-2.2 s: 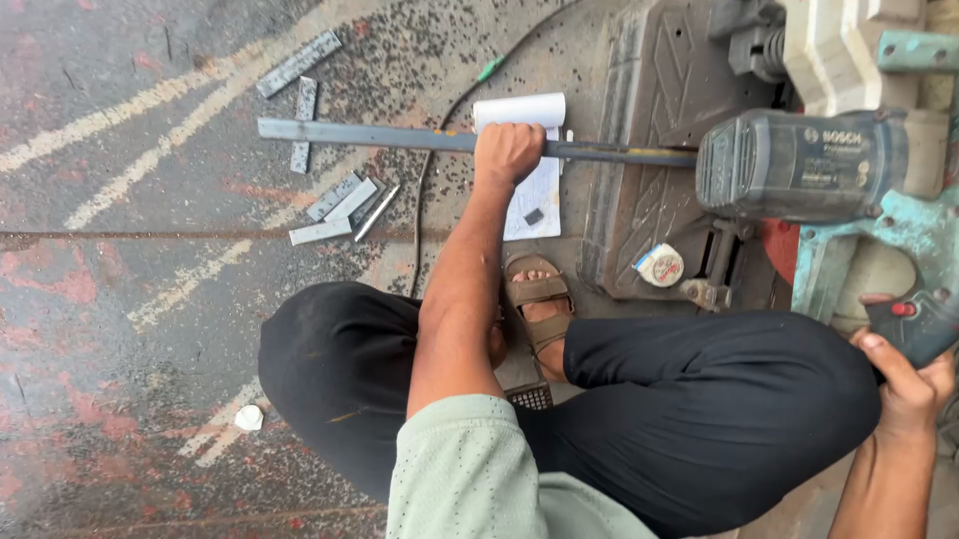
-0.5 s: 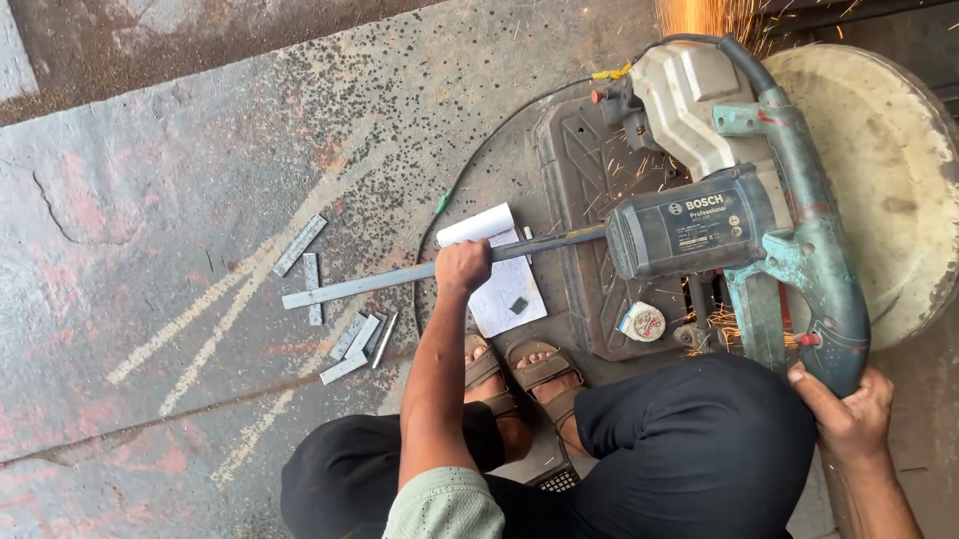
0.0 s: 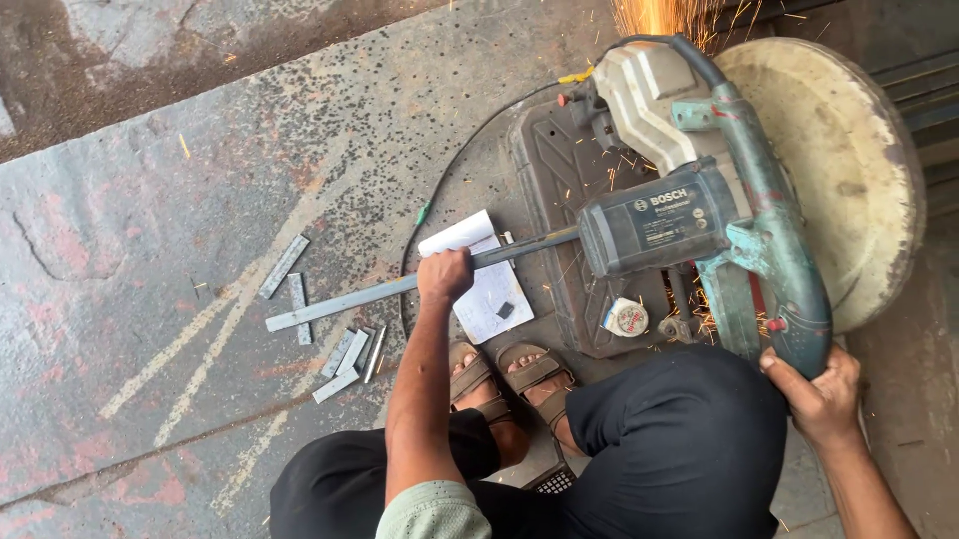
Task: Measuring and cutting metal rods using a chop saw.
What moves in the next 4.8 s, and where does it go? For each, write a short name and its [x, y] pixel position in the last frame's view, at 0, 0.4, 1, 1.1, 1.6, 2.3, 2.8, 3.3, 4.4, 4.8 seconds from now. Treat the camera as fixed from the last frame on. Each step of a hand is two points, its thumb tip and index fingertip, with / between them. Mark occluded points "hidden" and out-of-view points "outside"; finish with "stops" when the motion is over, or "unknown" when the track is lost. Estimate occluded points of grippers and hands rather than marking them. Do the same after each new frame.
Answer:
Bosch chop saw: [682, 217] [683, 221] [682, 218] [677, 216] [679, 217] [692, 236] [713, 250] [899, 143] [767, 54] [767, 54]
speckled galvanized flat bar: [437, 275] [436, 277] [436, 274] [435, 273] [435, 272] [420, 274] [438, 273] hidden [662, 336] [662, 336]
dark flat steel bar: hidden hidden hidden hidden hidden hidden hidden [552, 258] [597, 286] [623, 292]
left hand: [464, 260]/[463, 264] [464, 261]/[462, 264] [462, 258]/[461, 262] [463, 260]/[461, 263] [464, 258]/[461, 262] [461, 255]/[458, 260] [466, 261]/[458, 261] [478, 314]/[466, 307] [559, 355]/[549, 349] [600, 371]/[594, 346]
right hand: [771, 357]/[773, 338] [764, 362]/[767, 356] [762, 359]/[764, 353] [763, 359]/[766, 353] [762, 359]/[762, 358] [748, 371]/[747, 341] [743, 377]/[746, 348] outside [672, 189]/[668, 187] [677, 191]/[664, 190]

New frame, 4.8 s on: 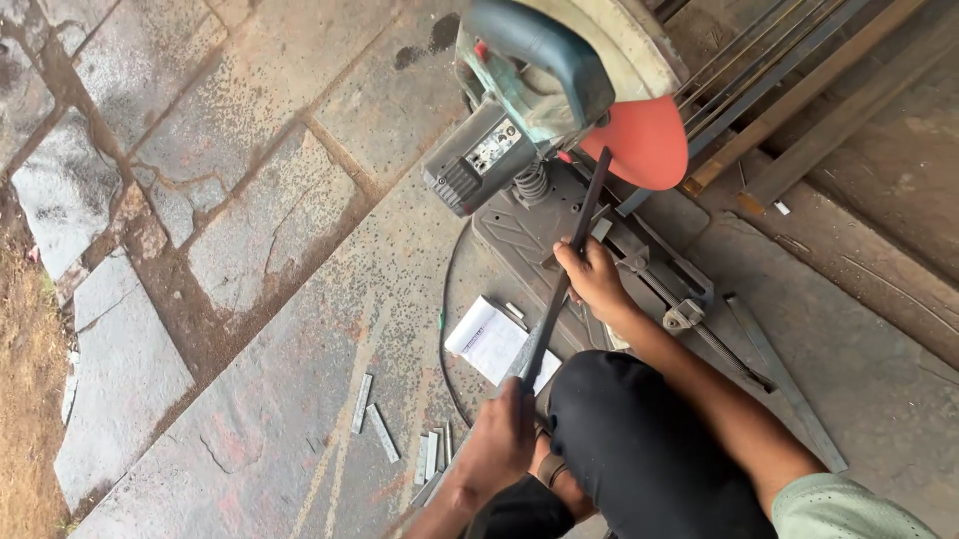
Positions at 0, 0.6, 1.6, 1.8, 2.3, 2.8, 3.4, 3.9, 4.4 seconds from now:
dark flat steel bar: [542, 337] [546, 343] [438, 362] [293, 338] [428, 443] [464, 385] [457, 398] [461, 376] [460, 379]
left hand: [531, 407]/[521, 387] [529, 429]/[514, 382] [398, 424]/[392, 387] [392, 401]/[359, 373] [397, 507]/[381, 512] [455, 521]/[447, 507] [454, 484]/[451, 471] [398, 502]/[395, 491] [406, 508]/[400, 497]
right hand: [557, 247]/[558, 250] [569, 259]/[561, 253] [560, 313]/[547, 249] [452, 412]/[401, 355] [463, 423]/[466, 401] unknown

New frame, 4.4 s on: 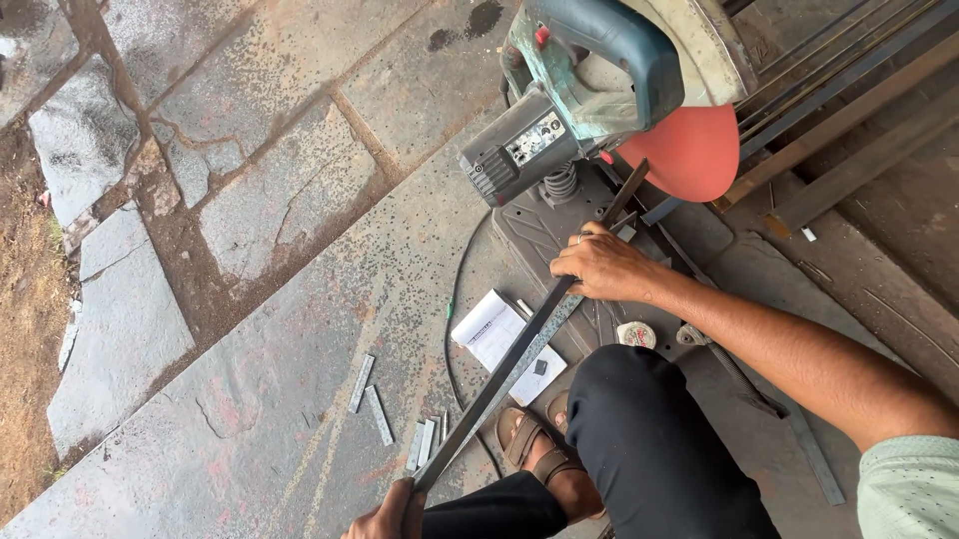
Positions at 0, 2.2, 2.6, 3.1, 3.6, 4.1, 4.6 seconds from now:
speckled galvanized flat bar: [524, 359] [524, 359] [524, 359] [530, 389] [480, 351] [505, 345] [564, 350]
dark flat steel bar: [509, 359] [430, 491] [380, 460] stops
dark flat steel bar: [661, 211] [661, 211] [661, 211] [692, 242] [697, 248] [485, 288] [485, 288]
left hand: [417, 492]/[411, 481] outside [385, 507]/[367, 497] [557, 418]/[538, 397] [501, 380]/[490, 382] [509, 386]/[499, 380] [538, 390]/[523, 365]
right hand: [566, 299]/[566, 282] [666, 311]/[665, 304] [682, 272]/[690, 269] [722, 225]/[721, 233] [717, 242]/[720, 243] [559, 412]/[550, 419] [645, 329]/[630, 304]

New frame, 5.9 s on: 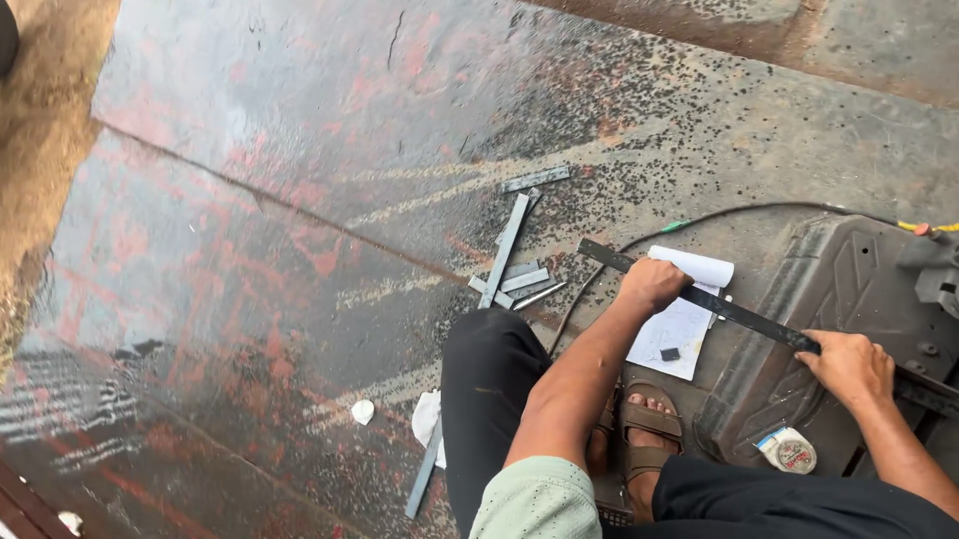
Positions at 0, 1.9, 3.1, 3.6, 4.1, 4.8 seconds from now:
Bosch chop saw: [869, 322] outside outside outside outside [952, 407]
speckled galvanized flat bar: [757, 322] [707, 319] [636, 302] stops
left hand: [677, 284]/[686, 287] [710, 334]/[687, 310] [675, 330]/[655, 307] stops
right hand: [798, 356]/[804, 331] outside outside outside outside outside

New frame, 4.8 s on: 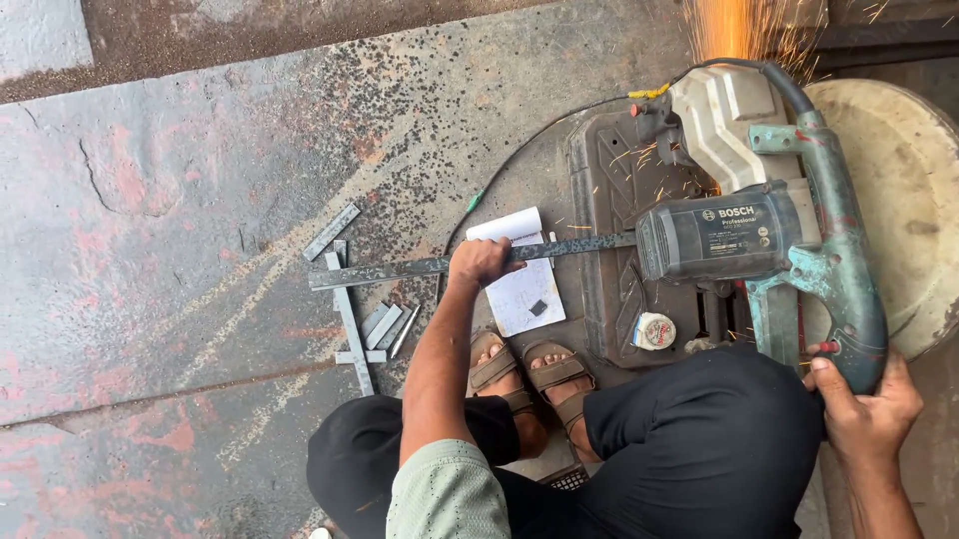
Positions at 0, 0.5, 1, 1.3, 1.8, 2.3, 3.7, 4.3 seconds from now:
Bosch chop saw: [737, 232] [737, 236] [729, 238] [727, 239] [728, 249] [730, 256] [724, 266] [800, 232]
speckled galvanized flat bar: [487, 259] [492, 258] [497, 259] [501, 259] [517, 256] [525, 259] [543, 255] hidden
left hand: [525, 265]/[500, 250] [525, 267]/[499, 252] [524, 269]/[497, 253] [525, 269]/[498, 254] [520, 269]/[493, 257] [517, 266]/[492, 252] [512, 266]/[485, 254] [482, 311]/[470, 304]
right hand: [820, 358]/[843, 346] [817, 363]/[839, 350] [812, 367]/[831, 355] [813, 368]/[832, 352] [804, 376]/[840, 339] [803, 386]/[839, 352] [793, 400]/[834, 366] [885, 369]/outside

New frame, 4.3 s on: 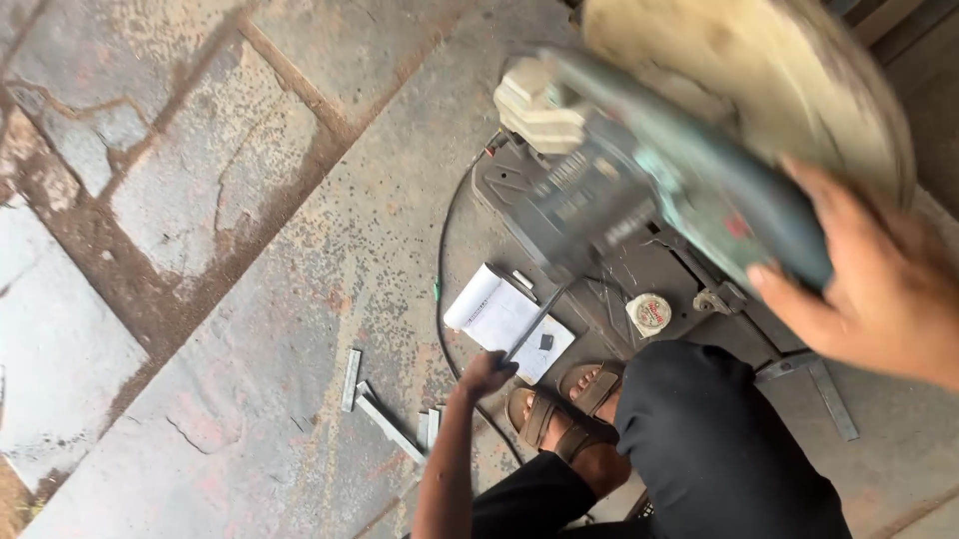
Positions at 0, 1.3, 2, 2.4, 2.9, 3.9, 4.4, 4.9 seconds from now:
Bosch chop saw: [614, 187] [689, 277] [689, 277] [689, 277] [689, 277] [689, 277] [689, 277] [527, 135]
dark flat steel bar: [532, 326] [521, 290] [566, 322] [554, 311] [545, 308] [408, 414] [507, 326] [519, 295]
left hand: [517, 368]/[507, 367] [481, 399]/[484, 377] [563, 410]/[550, 367] [548, 419]/[524, 359] [531, 434]/[513, 381] [388, 505]/[360, 485] [472, 478]/[460, 455] [507, 453]/[500, 439]
right hand: [754, 266]/[778, 166] [552, 198]/[555, 186] [572, 188]/[570, 191] [554, 199]/[559, 176] [568, 201]/[559, 164] [473, 380]/[468, 349] [416, 173]/[332, 144] unknown

